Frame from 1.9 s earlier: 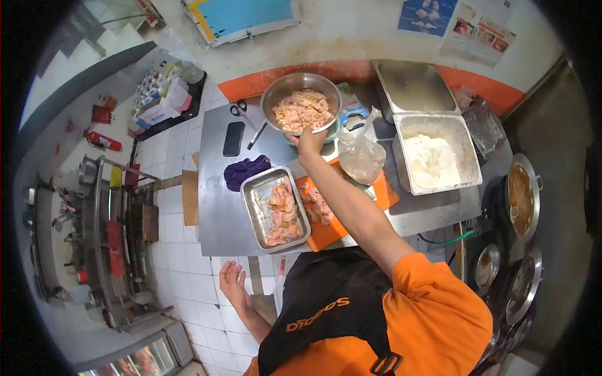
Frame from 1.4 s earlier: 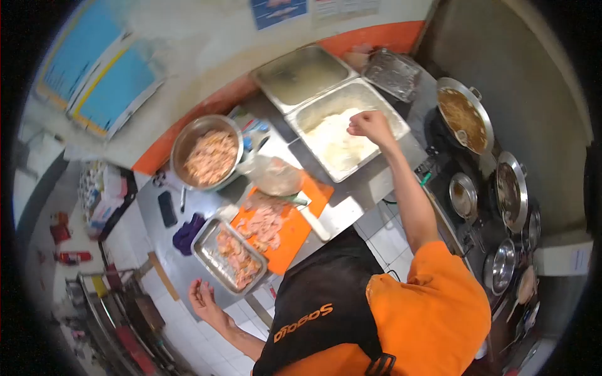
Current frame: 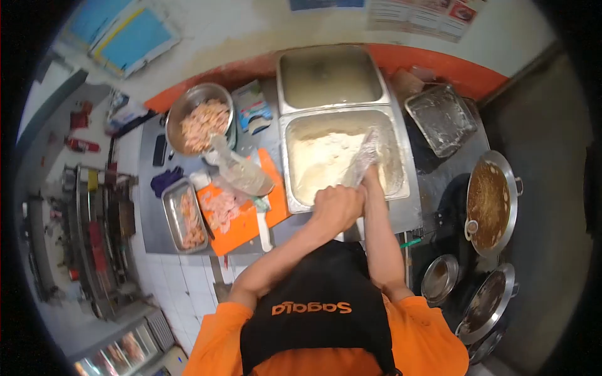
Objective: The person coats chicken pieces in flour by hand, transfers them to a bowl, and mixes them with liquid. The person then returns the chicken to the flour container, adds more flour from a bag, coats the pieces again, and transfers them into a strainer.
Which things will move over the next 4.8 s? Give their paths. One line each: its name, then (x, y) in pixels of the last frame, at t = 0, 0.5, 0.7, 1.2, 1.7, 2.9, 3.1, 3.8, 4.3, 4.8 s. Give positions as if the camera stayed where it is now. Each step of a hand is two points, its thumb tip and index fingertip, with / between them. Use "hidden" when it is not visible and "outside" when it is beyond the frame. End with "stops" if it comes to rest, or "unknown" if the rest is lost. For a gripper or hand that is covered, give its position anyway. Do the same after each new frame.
round steel mixing bowl: (200, 119) (200, 119) (200, 119) (200, 119) (200, 119) (200, 119) (199, 120) (284, 84) (355, 105) (346, 105)
batch of chicken pieces: (204, 125) (204, 125) (204, 125) (204, 125) (204, 125) (204, 125) (202, 126) (266, 88) (349, 174) (355, 175)
left hand: (360, 197)/(348, 203) (291, 169)/(284, 171) (301, 182)/(299, 183) (324, 176)/(325, 168) (330, 147)/(328, 150) (178, 153)/(174, 155) (186, 150)/(183, 150) (239, 126)/(232, 105) (307, 133)/(303, 107) (294, 136)/(291, 108)
right hand: (359, 141)/(359, 136) (349, 141)/(359, 126) (330, 191)/(336, 172) (342, 159)/(351, 136) (345, 154)/(359, 131) (340, 148)/(350, 125) (357, 156)/(366, 135) (282, 74)/(288, 62) (325, 146)/(327, 135) (332, 134)/(340, 126)

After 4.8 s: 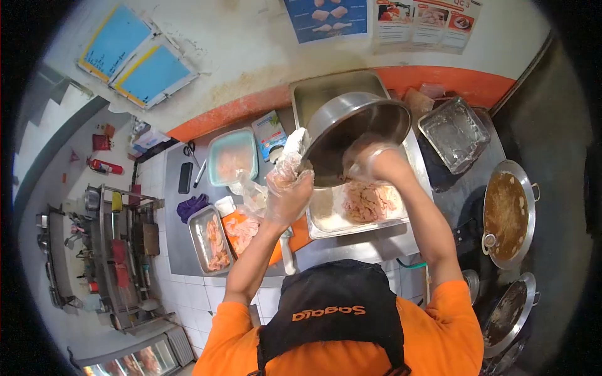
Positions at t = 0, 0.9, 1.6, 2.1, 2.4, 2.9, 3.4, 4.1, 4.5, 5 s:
round steel mixing bowl: (356, 137) (215, 133) (226, 154) stops
batch of chicken pieces: (369, 201) (352, 198) (346, 201) (346, 181) (346, 191) (346, 191) (351, 195) (353, 198) (351, 187) (350, 184)
left hand: (309, 171)/(305, 146) (196, 166)/(191, 163) (245, 235)/(231, 222) (328, 173)/(344, 173) (322, 161)/(332, 170) (325, 185)/(328, 188) (330, 181)/(334, 191) (336, 182)/(338, 187) (326, 163)/(333, 169) (336, 180)/(340, 187)
right hand: (345, 164)/(353, 156) (362, 208)/(359, 187) (348, 185)/(341, 177) (350, 192)/(348, 186) (339, 182)/(337, 173) (358, 197)/(361, 176) (353, 193)/(357, 185) (358, 199)/(355, 187) (349, 174)/(354, 170) (350, 197)/(347, 179)

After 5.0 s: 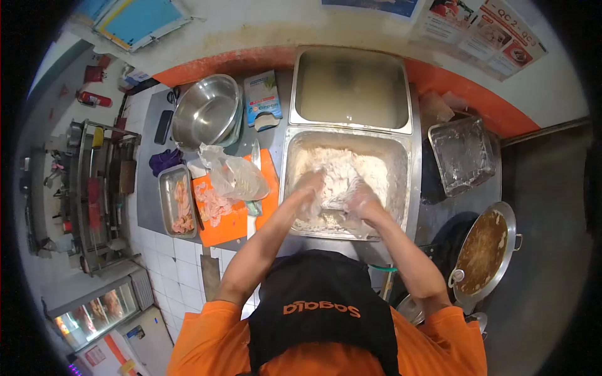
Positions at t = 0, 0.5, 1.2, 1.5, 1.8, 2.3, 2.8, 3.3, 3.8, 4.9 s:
round steel mixing bowl: (207, 113) (207, 113) (207, 113) (207, 113) (207, 113) (207, 113) (207, 113) (197, 117) (234, 135) (292, 138)
batch of chicken pieces: (336, 181) (332, 190) (335, 182) (333, 192) (337, 189) (323, 188) (320, 175) (326, 186) (292, 324) (275, 165)
left hand: (322, 171)/(324, 177) (313, 169)/(318, 179) (316, 150)/(316, 154) (322, 164)/(323, 169) (325, 170)/(315, 171) (289, 161)/(289, 153) (158, 134)/(163, 131) (181, 152)/(182, 148) (207, 201)/(198, 181) (255, 187)/(253, 176)
right hand: (331, 201)/(334, 178) (346, 188)/(347, 177) (349, 176)/(355, 165) (342, 193)/(346, 182) (339, 195)/(348, 174) (371, 183)/(379, 162) (320, 189)/(332, 163) (345, 187)/(349, 173) (324, 162)/(323, 139) (371, 159)/(373, 144)

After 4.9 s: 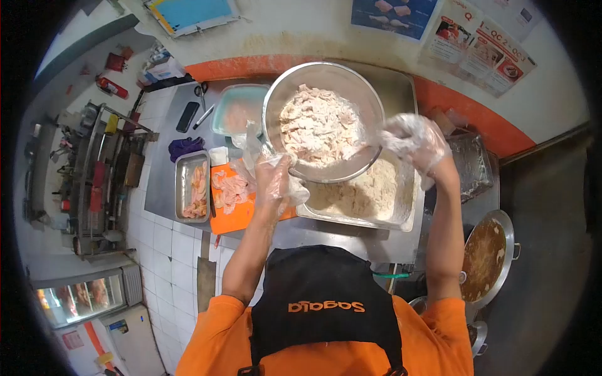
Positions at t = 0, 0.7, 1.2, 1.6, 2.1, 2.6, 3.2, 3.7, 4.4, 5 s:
round steel mixing bowl: (324, 122) (228, 119) (226, 127) (315, 133) (289, 127) (227, 137) (230, 136) (274, 140) (241, 146) (245, 148)
batch of chicken pieces: (320, 125) (226, 122) (223, 129) (311, 137) (291, 131) (231, 139) (233, 137) (263, 147) (247, 148) (250, 150)
left hand: (289, 156)/(287, 149) (201, 175)/(197, 167) (200, 184)/(196, 175) (282, 173)/(276, 159) (253, 170)/(251, 163) (207, 190)/(199, 181) (200, 187)/(196, 178) (235, 177)/(230, 167) (216, 199)/(212, 190) (220, 199)/(217, 189)
right hand: (390, 136)/(391, 125) (332, 198)/(329, 185) (331, 178)/(331, 173) (377, 136)/(374, 110) (373, 178)/(381, 169) (360, 168)/(358, 156) (336, 191)/(338, 189) (319, 112)/(310, 92) (365, 186)/(367, 179) (357, 194)/(356, 191)

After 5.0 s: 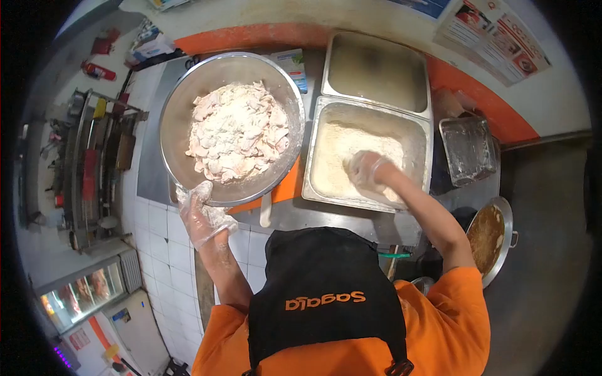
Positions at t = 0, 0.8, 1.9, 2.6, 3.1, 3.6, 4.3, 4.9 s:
round steel mixing bowl: (232, 129) (283, 114) (225, 118) (258, 102) (329, 84) (330, 83) (325, 87) (323, 87)
batch of chicken pieces: (238, 132) (285, 122) (230, 122) (260, 106) (328, 90) (329, 89) (325, 94) (323, 95)
small metal ladle: hidden hidden hidden (344, 60) (391, 36) (366, 45) (389, 60) (376, 53)
left hand: (205, 191)/(202, 179) (242, 165)/(232, 151) (193, 179)/(181, 166) (216, 150)/(202, 137) (292, 112)/(290, 104) (294, 111)/(297, 108) (283, 117)/(285, 115) (288, 117)/(290, 112)
right hand: (359, 174)/(358, 171) (379, 135)/(374, 132) (368, 76)/(370, 73) (357, 67)/(358, 72) (413, 54)/(409, 59) (393, 68)/(388, 58) (407, 74)/(405, 80) (398, 72)/(395, 68)

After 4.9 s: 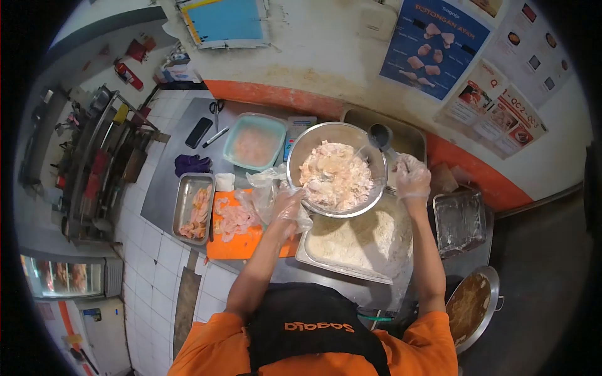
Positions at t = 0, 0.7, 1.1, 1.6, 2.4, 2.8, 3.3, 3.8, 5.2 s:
round steel mixing bowl: (337, 169) (334, 170) (330, 173) (346, 201) (344, 208) (350, 210) (344, 212) (334, 205) (335, 190)
batch of chicken pieces: (336, 176) (326, 172) (327, 176) (335, 206) (342, 218) (344, 222) (338, 209) (335, 211) (325, 205)
left hand: (305, 191)/(306, 186) (312, 190)/(315, 187) (309, 198)/(312, 193) (308, 228)/(306, 218) (311, 235)/(310, 222) (309, 242)/(307, 227) (313, 244)/(309, 223) (303, 236)/(302, 222) (302, 225)/(302, 216)
right hand: (401, 163)/(399, 159) (339, 190)/(336, 157) (350, 159)/(345, 142) (325, 202)/(328, 179) (372, 223)/(364, 177) (320, 218)/(315, 200) (357, 198)/(360, 180) (421, 180)/(380, 151) (356, 201)/(364, 160)

